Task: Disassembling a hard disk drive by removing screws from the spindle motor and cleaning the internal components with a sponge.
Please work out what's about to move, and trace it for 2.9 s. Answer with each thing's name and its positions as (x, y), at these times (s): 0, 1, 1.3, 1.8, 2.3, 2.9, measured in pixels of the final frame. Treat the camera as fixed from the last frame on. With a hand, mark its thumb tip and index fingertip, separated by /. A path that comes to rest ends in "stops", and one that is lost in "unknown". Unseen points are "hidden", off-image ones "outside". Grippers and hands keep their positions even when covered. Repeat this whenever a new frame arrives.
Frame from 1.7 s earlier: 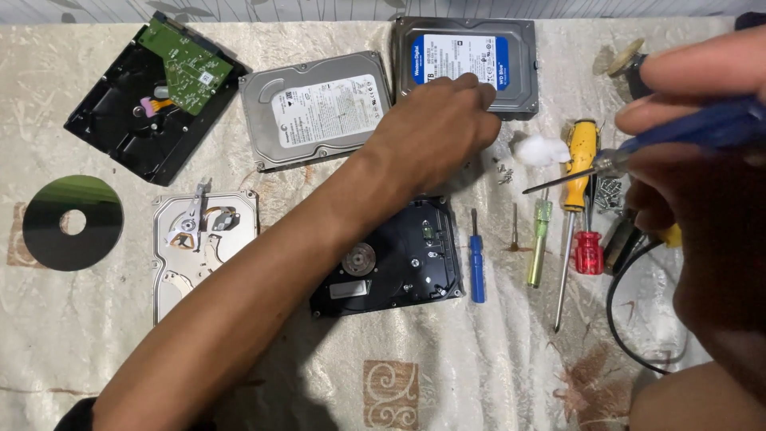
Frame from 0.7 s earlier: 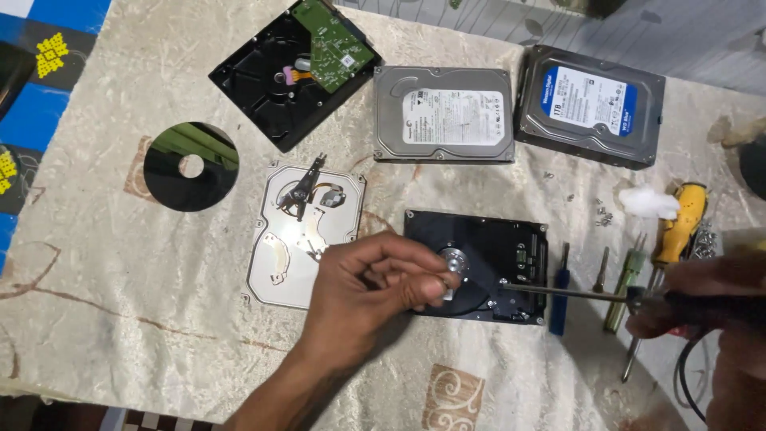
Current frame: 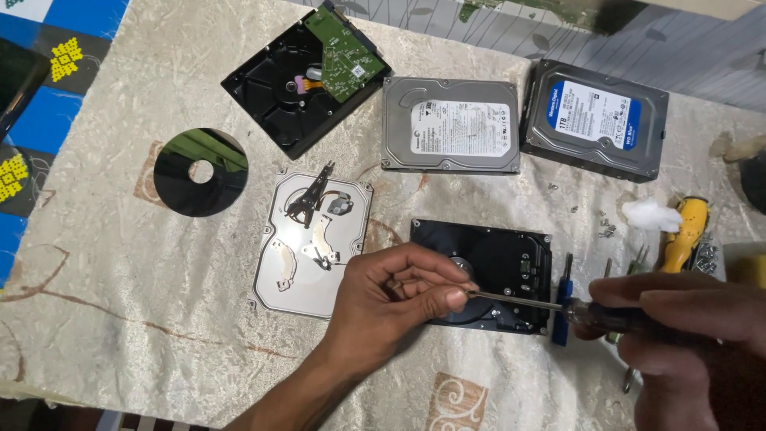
blue-handled screwdriver with long steel shaft: (589, 312) (579, 348) (555, 319) (489, 254) (483, 250) (482, 267)
tiny silver screw: (473, 293) (494, 324) hidden hidden hidden hidden
left hand: (466, 299)/(463, 279) (496, 327)/(497, 309) (492, 308)/(511, 294) (452, 285)/(460, 294) (453, 283)/(450, 293) (450, 286)/(463, 279)
right hand: (648, 317)/(654, 298) (622, 354)/(615, 324) (555, 327)/(570, 293) (474, 241)/(485, 229) (462, 251)/(481, 227) (468, 269)/(482, 245)

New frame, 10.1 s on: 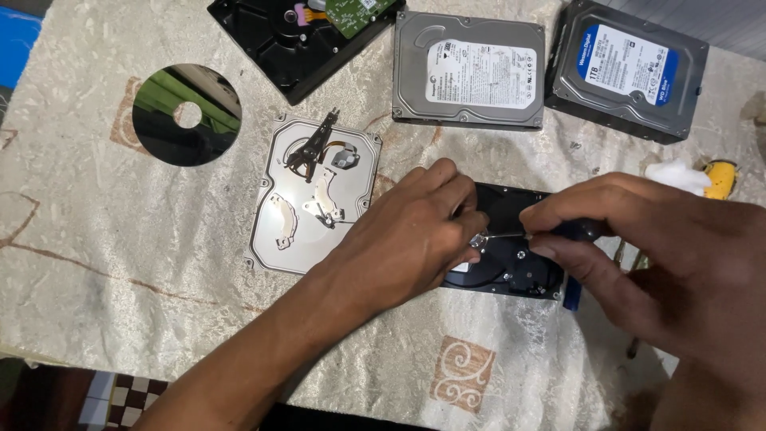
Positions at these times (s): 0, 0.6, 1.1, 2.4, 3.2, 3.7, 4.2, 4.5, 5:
blue-handled screwdriver with long steel shaft: (553, 232) (566, 237) (592, 245) (743, 177) (601, 202) stops
yellow sponge: hidden outside outside outside outside (742, 281) outside (488, 263) (519, 263)
left hand: (473, 260)/(473, 225) (478, 258)/(467, 227) (483, 257)/(480, 225) (496, 204)/(491, 188) (492, 218)/(506, 193) (486, 255)/(501, 192) (475, 246)/(482, 202) (470, 249)/(463, 211) (468, 251)/(463, 212)
right hand: (535, 252)/(530, 221) (530, 237)/(552, 220) (548, 232)/(561, 228) (701, 206)/(736, 159) (662, 206)/(691, 196) (726, 304)/(741, 298) (616, 306)/(618, 244) (489, 247)/(484, 208) (522, 258)/(510, 225)

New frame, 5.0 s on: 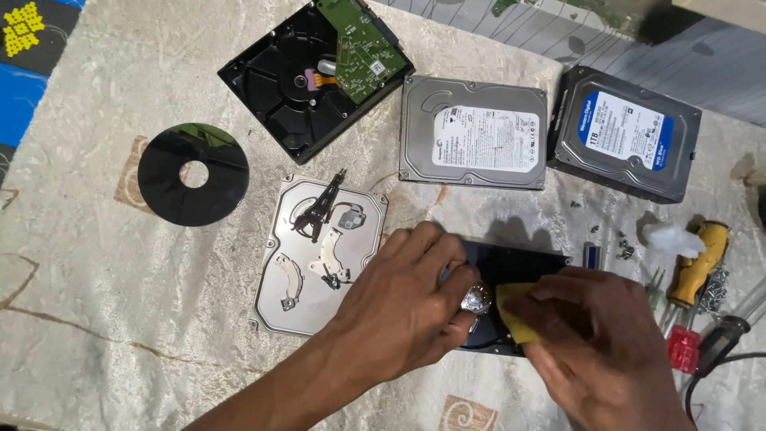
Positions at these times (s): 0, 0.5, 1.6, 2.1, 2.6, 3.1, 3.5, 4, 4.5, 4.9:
yellow sponge: (517, 311) (504, 329) (501, 304) (577, 316) (493, 305) (511, 311) (554, 307) (489, 312) (496, 321) (554, 320)
left hand: (469, 314)/(465, 276) (468, 313)/(463, 280) (478, 316)/(476, 270) (476, 318)/(473, 271) (476, 309)/(469, 274) (466, 312)/(478, 268) (470, 315)/(472, 276) (475, 315)/(475, 272) (467, 317)/(475, 274) (460, 318)/(481, 263)
right hand: (523, 325)/(513, 297) (510, 339)/(482, 312) (512, 312)/(497, 285) (582, 311)/(589, 289) (503, 320)/(485, 285) (521, 316)/(527, 284) (561, 290)/(563, 281) (499, 317)/(488, 290) (505, 341)/(497, 293) (567, 317)/(560, 288)

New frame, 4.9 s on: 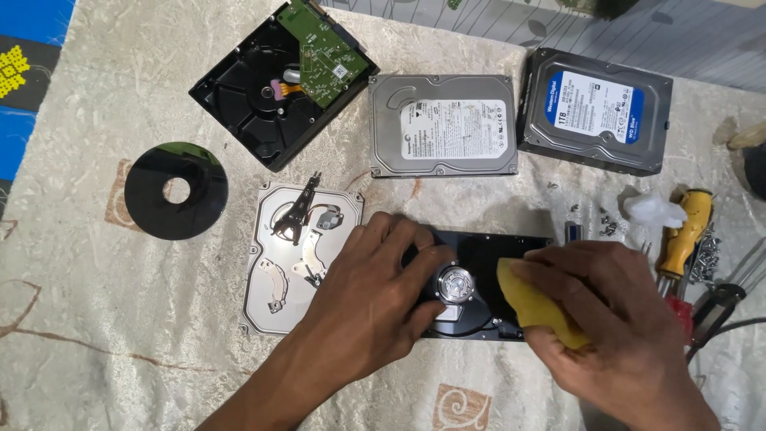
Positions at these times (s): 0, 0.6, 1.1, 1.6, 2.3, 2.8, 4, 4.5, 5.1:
yellow sponge: (539, 303) (495, 305) (734, 258) outside (764, 260) outside (481, 317) (481, 307) (691, 240)
left hand: (437, 307)/(449, 251) (447, 302)/(451, 261) (448, 295)/(461, 275) (471, 291)/(469, 257) (472, 264)/(457, 270) (444, 271)/(461, 260) (366, 214)/(360, 179) (242, 200)/(263, 183) (218, 216)/(205, 214)
right hand: (539, 296)/(526, 268) (494, 318)/(480, 273) (686, 259)/(706, 224) (765, 256)/outside (740, 257)/(764, 225) (742, 258)/outside (494, 341)/(456, 299) (490, 321)/(455, 300) (657, 260)/(670, 216)

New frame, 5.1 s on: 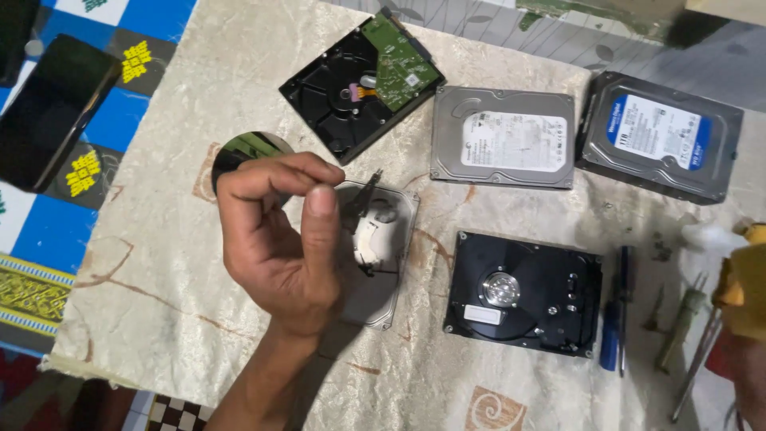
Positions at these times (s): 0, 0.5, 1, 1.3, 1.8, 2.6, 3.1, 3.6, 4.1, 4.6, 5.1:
yellow sponge: (744, 275) outside outside outside (549, 314) (537, 344) (481, 333) (461, 295) (526, 354) (497, 277) (495, 354)
open black hard drive base with silver spindle: (524, 293) (524, 293) (523, 294) (519, 295) (520, 293) (517, 300) (520, 294) (513, 291) (510, 292) (507, 296) (514, 294)
left hand: (321, 191)/(307, 189) (530, 347)/(536, 241) (496, 339)/(532, 242) (484, 333)/(532, 238) (481, 333)/(527, 234) (472, 342)/(525, 238) (452, 338)/(516, 225) (444, 333)/(489, 204) stops
right hand: (705, 292)/(721, 248) outside (753, 338)/outside (745, 342)/outside (539, 334)/(537, 299) (540, 389)/(523, 331) (495, 363)/(485, 319) (488, 308)/(469, 258) (563, 356)/(522, 324) (528, 292)/(494, 255) (527, 384)/(501, 324)

